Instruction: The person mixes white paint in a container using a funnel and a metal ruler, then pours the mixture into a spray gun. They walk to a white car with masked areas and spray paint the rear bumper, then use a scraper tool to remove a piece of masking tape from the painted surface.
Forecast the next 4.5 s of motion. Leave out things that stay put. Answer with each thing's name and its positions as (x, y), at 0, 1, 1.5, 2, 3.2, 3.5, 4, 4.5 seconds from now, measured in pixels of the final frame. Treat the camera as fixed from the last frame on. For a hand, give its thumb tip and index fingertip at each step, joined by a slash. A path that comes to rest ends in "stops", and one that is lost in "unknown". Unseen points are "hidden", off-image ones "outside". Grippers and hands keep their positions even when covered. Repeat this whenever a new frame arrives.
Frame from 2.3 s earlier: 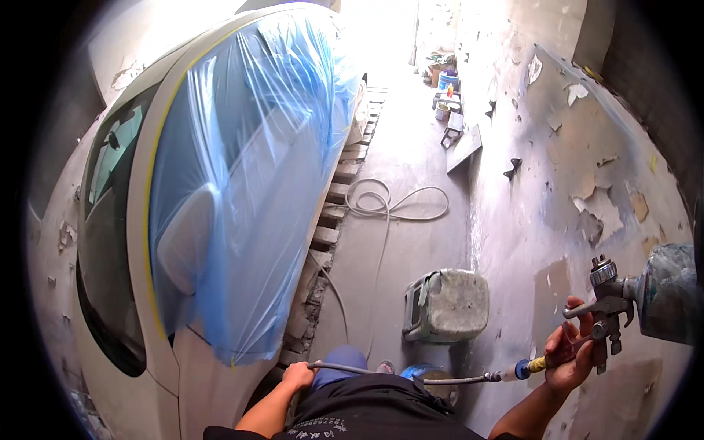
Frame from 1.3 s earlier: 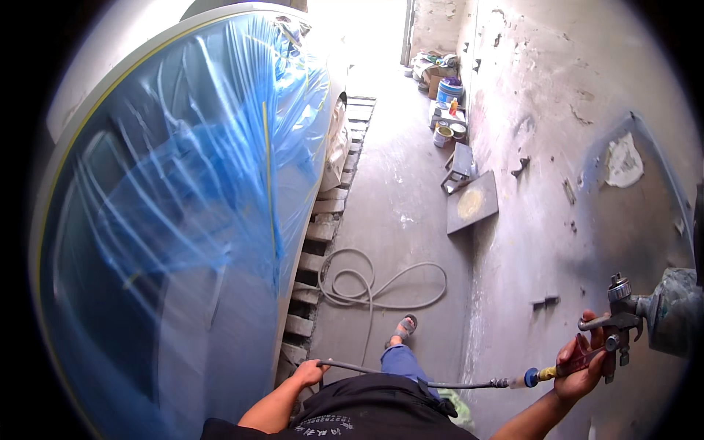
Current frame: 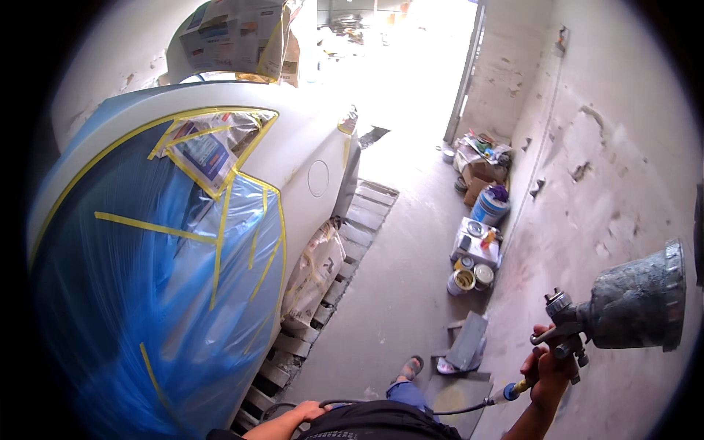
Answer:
paint spray gun with cup: (611, 311) (488, 159) (435, 164) (422, 161) (440, 166) (444, 171) (468, 166) (467, 157)
gray air hose: (445, 412) (386, 316) (384, 362) (405, 346) (398, 308) (395, 320) (394, 310) (419, 293)
left hand: (333, 407)/(325, 409) (382, 322)/(370, 332) (417, 308)/(411, 319) (440, 292)/(434, 296) (446, 361)/(445, 371) (436, 382)/(439, 389) (410, 382)/(410, 393) (425, 345)/(423, 357)
right hand: (551, 354)/(551, 327) (481, 186)/(477, 180) (446, 187)/(442, 185) (440, 178)/(439, 180) (438, 188)/(434, 190) (436, 194)/(433, 194) (453, 190)/(453, 191) (455, 178)/(456, 178)

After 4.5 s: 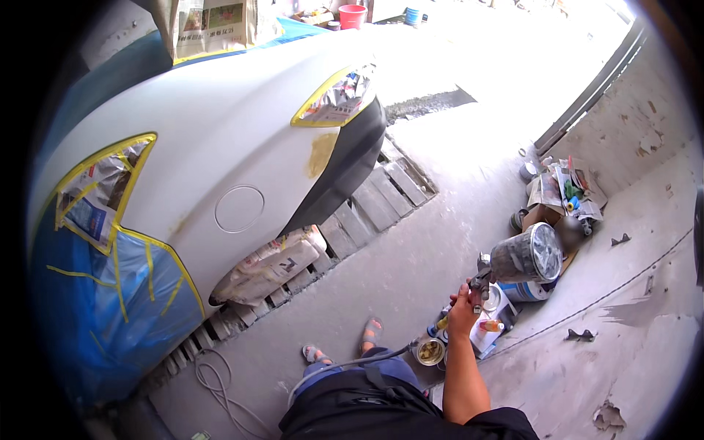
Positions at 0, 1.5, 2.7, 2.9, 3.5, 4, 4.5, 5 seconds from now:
paint spray gun with cup: (512, 262) (406, 291) (396, 295) (379, 296) (437, 234) (410, 249) (433, 213) (439, 215)
gray air hose: (341, 364) (329, 343) (336, 335) (336, 342) (343, 336) (343, 336) (349, 320) (349, 315)
left hand: (292, 424)/(288, 427) (321, 403)/(317, 408) (336, 390)/(338, 395) (336, 389)/(339, 395) (335, 389)/(338, 394) (334, 390)/(337, 395) (338, 385)/(341, 390) (338, 379)/(342, 386)
right hand: (464, 287)/(468, 283) (393, 306)/(388, 298) (380, 295)/(379, 295) (372, 302)/(372, 301) (425, 264)/(414, 256) (395, 274)/(389, 274) (405, 243)/(405, 242) (407, 242)/(407, 240)

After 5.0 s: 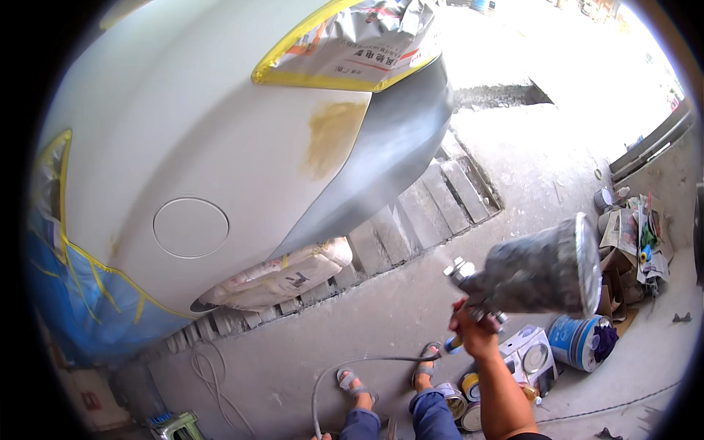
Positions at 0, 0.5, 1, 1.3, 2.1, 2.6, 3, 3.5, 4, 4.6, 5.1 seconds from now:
paint spray gun with cup: (520, 278) (577, 208) (547, 232) (619, 162) (574, 122) (594, 163) (581, 164) (617, 212) (635, 231) (585, 185) (618, 165)
gray air hose: (361, 357) (384, 340) (374, 348) (395, 331) (431, 327) (445, 318) (442, 322) (454, 314) (527, 258) (601, 241) (597, 282)
left hand: (328, 432)/(330, 439) (345, 429)/(349, 437) (348, 420)/(351, 427) (357, 414)/(353, 413) (427, 416)/(423, 422) (439, 403)/(437, 410) (435, 409)/(434, 416) (438, 398)/(421, 400) (529, 304)/(514, 291) (599, 226)/(578, 216) (607, 209)/(595, 212)
right hand: (460, 312)/(460, 309) (524, 241)/(522, 241) (495, 288)/(491, 283) (571, 213)/(567, 213) (569, 191)/(560, 192) (573, 219)/(566, 214) (562, 231)/(556, 232) (590, 245)/(586, 239) (607, 238)/(601, 233) (600, 216)/(602, 193) (606, 223)/(616, 211)

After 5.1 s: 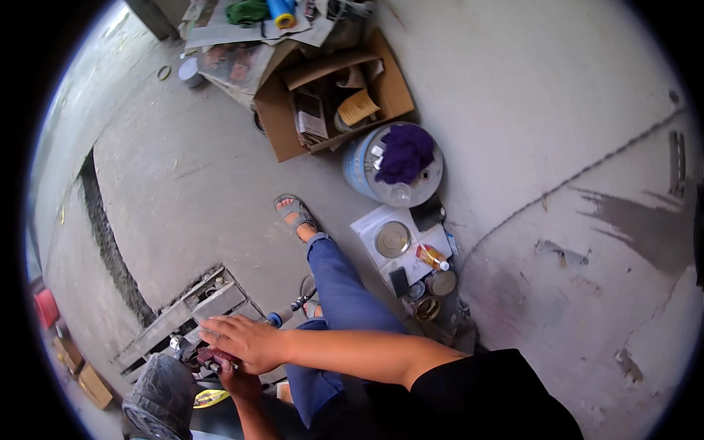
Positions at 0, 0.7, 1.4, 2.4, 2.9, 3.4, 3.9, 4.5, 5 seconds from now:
paint spray gun with cup: (171, 390) (213, 432) (217, 413) (95, 374) (105, 365) (144, 421) outside (154, 414) (82, 336)
gray air hose: (307, 286) (363, 352) (337, 355) (154, 299) (120, 320) (151, 384) hidden hidden hidden
left hand: (221, 364)/(218, 335) (268, 407)/(269, 387) (283, 394)/(271, 374) (117, 353)/(120, 340) (108, 343)/(109, 332) (134, 390)/(135, 383) (171, 408)/(172, 401) (138, 377)/(140, 370) (76, 299)/(83, 314)
right hand: (238, 360)/(207, 331) (386, 357)/(389, 343) (396, 335)/(397, 324) (280, 206)/(290, 197) (222, 149)/(233, 143) (132, 175)/(142, 168) (113, 171)/(122, 163) (110, 179)/(117, 177) (86, 158)/(94, 155)

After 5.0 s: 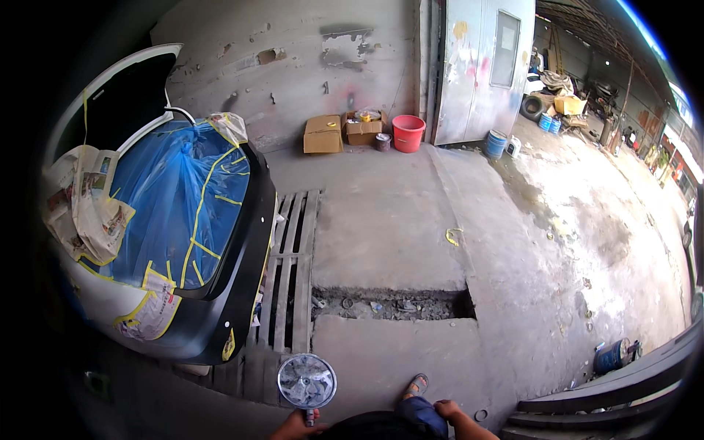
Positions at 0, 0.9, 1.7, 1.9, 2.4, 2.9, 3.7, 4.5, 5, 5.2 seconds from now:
paint spray gun with cup: (307, 383) hidden hidden hidden hidden (365, 111) (333, 121) (358, 119) (371, 136) (370, 147)
left hand: (324, 427)/(315, 417) (487, 273)/(478, 276) (490, 171)/(485, 174) (484, 157)/(479, 160) (443, 127)/(439, 130) (388, 123)/(385, 126) (347, 127)/(348, 128) (357, 128)/(358, 129) (369, 137)/(368, 138) (370, 145)/(369, 147)
right hand: (433, 407)/(433, 405) (491, 333)/(490, 337) (505, 226)/(505, 232) (502, 191)/(503, 197) (473, 181)/(473, 187) (457, 167)/(457, 171) (380, 121)/(381, 124) (362, 130)/(363, 129) (372, 130)/(372, 130) (370, 130)/(373, 131)

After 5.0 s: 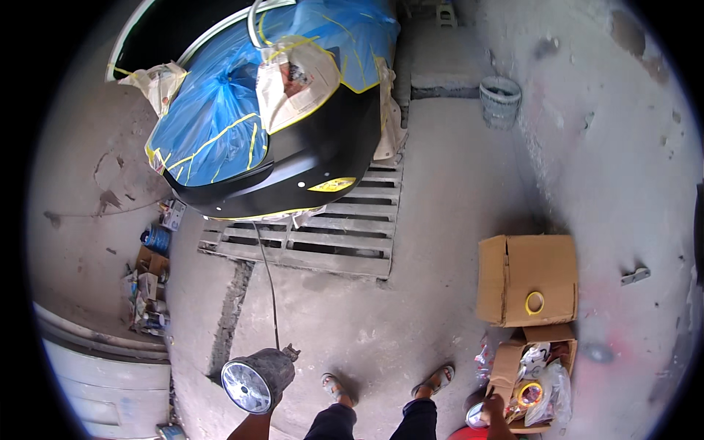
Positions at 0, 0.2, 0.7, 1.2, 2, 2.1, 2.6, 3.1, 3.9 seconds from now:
paint spray gun with cup: (260, 378) (246, 363) (194, 354) (152, 346) (105, 320) (105, 313) (106, 267) (111, 239) (124, 192)
gray air hose: (272, 288) (243, 283) (204, 297) (177, 292) (124, 287) (122, 289) (119, 236) (120, 223) (132, 196)
small metal scraper: hidden (448, 399) (326, 371) (238, 292) (154, 282) (149, 281) (114, 259) (116, 236) (128, 196)
left hand: (273, 376)/(273, 375) (262, 369)/(262, 366) (210, 358)/(209, 352) (163, 341)/(167, 343) (114, 314)/(116, 318) (115, 308)/(116, 311) (111, 263)/(112, 265) (114, 239)/(115, 242) (126, 200)/(125, 202)
right hand: (485, 400)/(488, 400) (442, 402)/(440, 406) (320, 367)/(326, 367) (234, 287)/(239, 288) (151, 280)/(154, 280) (146, 276)/(149, 276) (114, 253)/(116, 254) (116, 231)/(117, 233) (127, 196)/(128, 197)

